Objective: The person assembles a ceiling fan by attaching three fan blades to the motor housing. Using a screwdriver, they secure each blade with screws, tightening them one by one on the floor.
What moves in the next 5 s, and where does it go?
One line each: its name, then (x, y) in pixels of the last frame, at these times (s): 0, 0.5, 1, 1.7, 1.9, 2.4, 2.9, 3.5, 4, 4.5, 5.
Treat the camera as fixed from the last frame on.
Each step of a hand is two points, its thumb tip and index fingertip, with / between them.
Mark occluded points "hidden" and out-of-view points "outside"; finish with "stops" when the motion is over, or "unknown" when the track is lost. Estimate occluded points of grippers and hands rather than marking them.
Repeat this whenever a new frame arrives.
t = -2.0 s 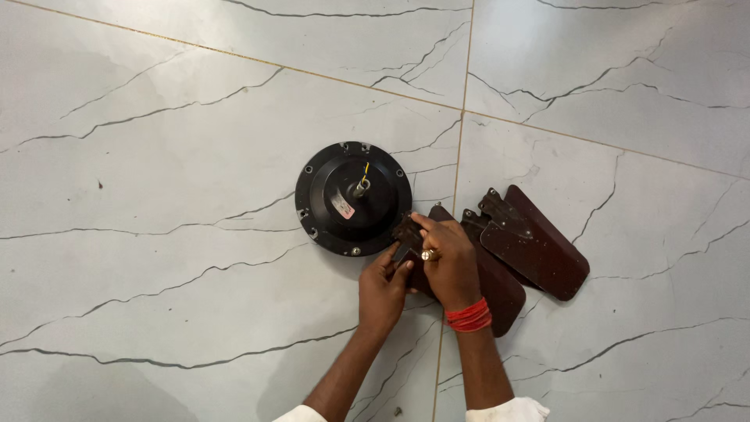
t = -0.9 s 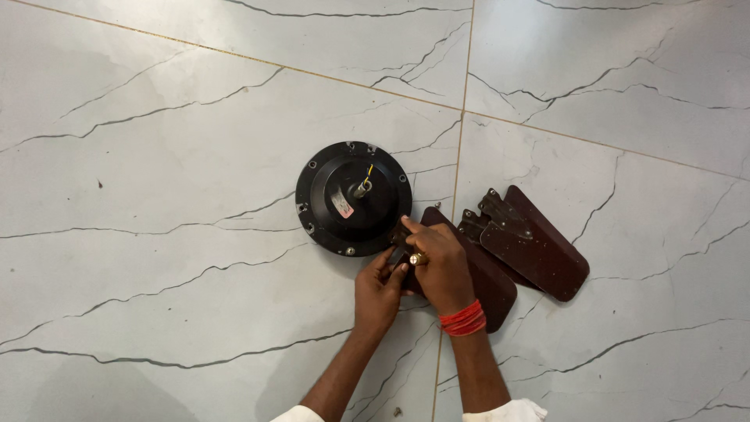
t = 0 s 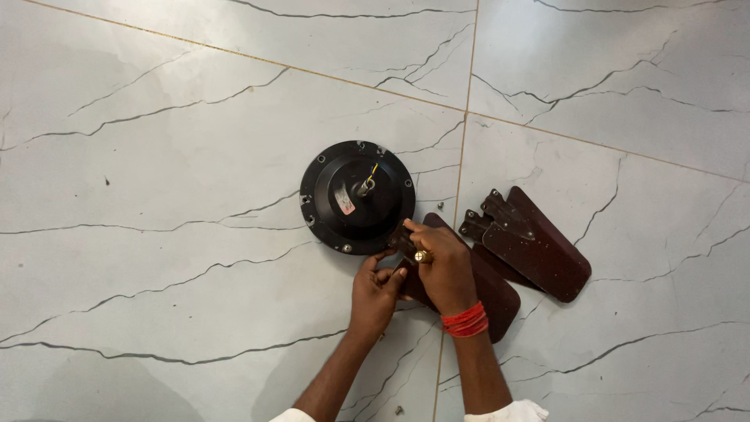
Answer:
yellow-handled screwdriver: (423, 256) (422, 255) (422, 256) (435, 261) (441, 256) (431, 257) (417, 260) (413, 256) (411, 261) stops
right hand: (422, 243)/(414, 237) (426, 247)/(414, 232) (425, 247)/(413, 230) (429, 242)/(421, 232) (421, 234)/(422, 236) (419, 235)/(418, 227) (415, 241)/(410, 234) (407, 245)/(409, 247) (401, 245)/(414, 255) stops

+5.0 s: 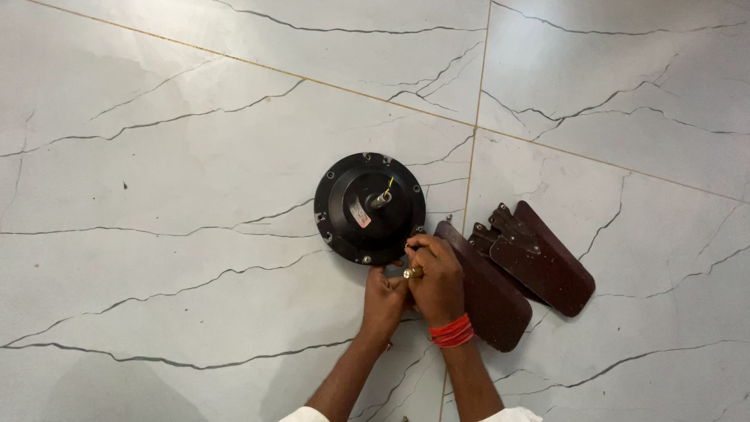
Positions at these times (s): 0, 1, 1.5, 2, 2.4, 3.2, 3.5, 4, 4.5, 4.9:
dark brown fan blade: (477, 287) (477, 287) (476, 287) (463, 278) (467, 282) stops
yellow-handled screwdriver: (414, 272) (415, 267) (414, 268) (480, 231) (444, 237) (436, 237) (432, 240) (433, 244) (440, 238) (447, 232)
right hand: (408, 251)/(419, 265) (404, 248)/(423, 266) (404, 251)/(421, 266) (468, 237)/(466, 221) (442, 242)/(463, 220) (435, 242)/(451, 220) (439, 241)/(443, 227) (428, 249)/(444, 234) (445, 238)/(457, 232) (453, 234)/(466, 225)

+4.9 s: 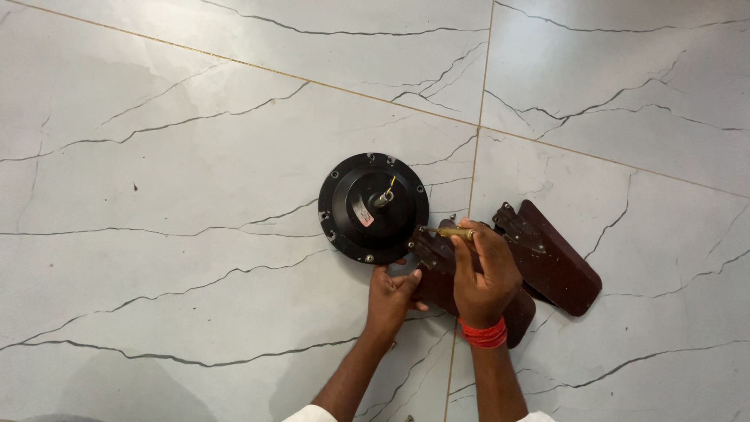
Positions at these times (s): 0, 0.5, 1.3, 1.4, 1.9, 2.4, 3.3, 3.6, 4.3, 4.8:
right hand: (457, 235)/(470, 225) (466, 237)/(464, 224) (454, 235)/(461, 225) (451, 236)/(461, 227) (453, 235)/(459, 221) (452, 233)/(464, 226) (459, 238)/(475, 212) (456, 236)/(469, 220) (455, 235)/(478, 207) (449, 237)/(470, 213)

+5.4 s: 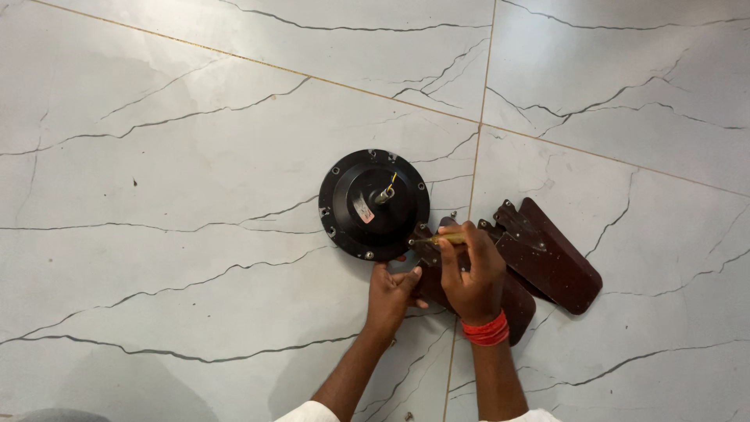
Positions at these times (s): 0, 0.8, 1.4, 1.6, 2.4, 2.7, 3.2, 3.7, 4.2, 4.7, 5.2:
yellow-handled screwdriver: (445, 238) (442, 239) (445, 241) (437, 239) (444, 244) (452, 249) (442, 318) (431, 322) (443, 337) (423, 324) (416, 326)
left hand: (419, 267)/(404, 255) (418, 268)/(404, 255) (418, 268)/(405, 255) (419, 269)/(404, 255) (418, 268)/(402, 253) (416, 268)/(396, 250) (406, 279)/(394, 272) (366, 318)/(365, 281) (360, 304)/(348, 245) (372, 286)/(330, 219) (370, 278)/(334, 217)
right hand: (444, 238)/(460, 220) (444, 239)/(457, 220) (436, 235)/(459, 221) (441, 243)/(451, 223) (434, 241)/(453, 232) (466, 247)/(482, 237) (448, 332)/(440, 327) (422, 332)/(444, 314) (441, 332)/(439, 325) (419, 332)/(417, 328) (388, 334)/(412, 336)

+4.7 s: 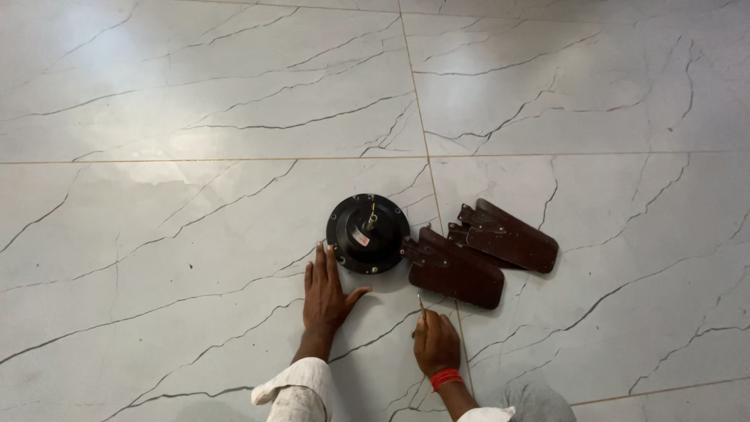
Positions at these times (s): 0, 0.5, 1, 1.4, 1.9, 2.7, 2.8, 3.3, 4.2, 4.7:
dark brown fan blade: (455, 270) (455, 270) (455, 270) (455, 270) (455, 270) (455, 270) (455, 270) (450, 269) (470, 226) (442, 182)
yellow-handled screwdriver: (423, 312) (418, 314) (416, 312) (419, 308) (412, 308) (425, 316) (440, 309) (466, 318) (506, 259) (479, 200)
left hand: (372, 288)/(327, 246) (368, 282)/(329, 244) (365, 279)/(331, 245) (362, 276)/(333, 244) (369, 284)/(338, 255) (370, 281)/(341, 251) (371, 283)/(341, 252) (371, 281)/(340, 250) (382, 283)/(336, 252) (389, 287)/(338, 251)
right hand: (421, 318)/(421, 317) (397, 327)/(418, 325) (395, 326)/(417, 318) (398, 323)/(420, 316) (392, 321)/(416, 321) (413, 310)/(424, 323) (424, 302)/(432, 323) (462, 299)/(462, 300) (489, 243)/(495, 252) (474, 184)/(477, 190)

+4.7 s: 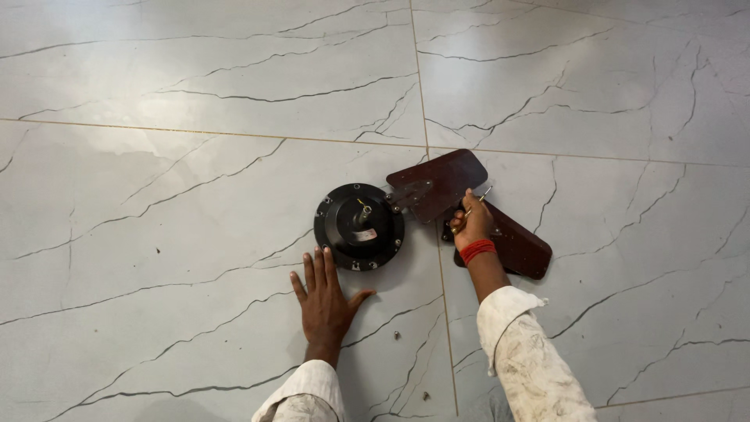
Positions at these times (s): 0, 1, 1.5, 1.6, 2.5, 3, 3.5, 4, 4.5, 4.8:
dark brown fan blade: (436, 185) (420, 178) (416, 174) (416, 174) (416, 174) (416, 174) (416, 174) (416, 174) (400, 165) (379, 156)
yellow-handled screwdriver: (472, 207) (452, 198) (434, 273) (435, 269) (427, 269) (420, 272) (419, 271) (393, 293) (400, 284) (406, 280)
right hand: (469, 190)/(471, 196) (442, 193)/(442, 198) (423, 278)/(427, 272) (422, 275)/(426, 269) (418, 268)/(418, 269) (411, 272)/(418, 274) (411, 268)/(410, 263) (386, 290)/(388, 278) (395, 282)/(396, 277) (400, 277)/(402, 274)

